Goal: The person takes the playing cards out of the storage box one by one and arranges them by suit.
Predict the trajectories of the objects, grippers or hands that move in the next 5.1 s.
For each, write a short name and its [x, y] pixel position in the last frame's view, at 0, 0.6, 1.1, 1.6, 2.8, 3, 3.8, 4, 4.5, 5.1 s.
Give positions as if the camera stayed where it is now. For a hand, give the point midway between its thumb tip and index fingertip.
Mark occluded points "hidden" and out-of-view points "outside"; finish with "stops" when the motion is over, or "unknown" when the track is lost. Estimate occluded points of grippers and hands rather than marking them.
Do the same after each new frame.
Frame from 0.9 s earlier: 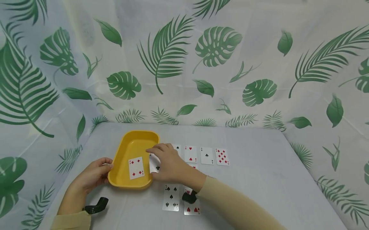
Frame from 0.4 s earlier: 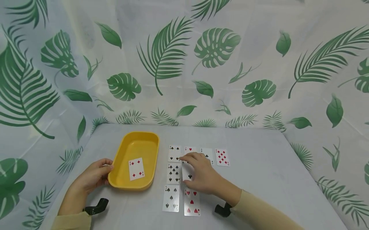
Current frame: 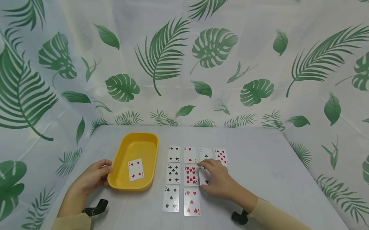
four of diamonds playing card: [135, 170] [135, 170] [135, 170] [135, 170] [135, 171] [135, 173] [134, 175] [133, 173] [136, 169] [167, 168]
right hand: [205, 174] [209, 175] [195, 172] [160, 168] [139, 171] [138, 171] [136, 175] [135, 173] [137, 169] [169, 167]

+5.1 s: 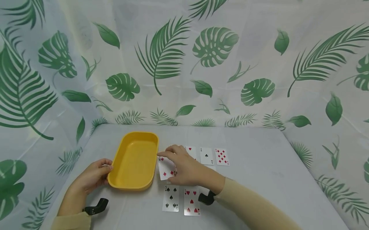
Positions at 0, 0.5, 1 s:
four of diamonds playing card: [167, 168] [204, 176] [223, 181]
right hand: [169, 167] [206, 175] [225, 179]

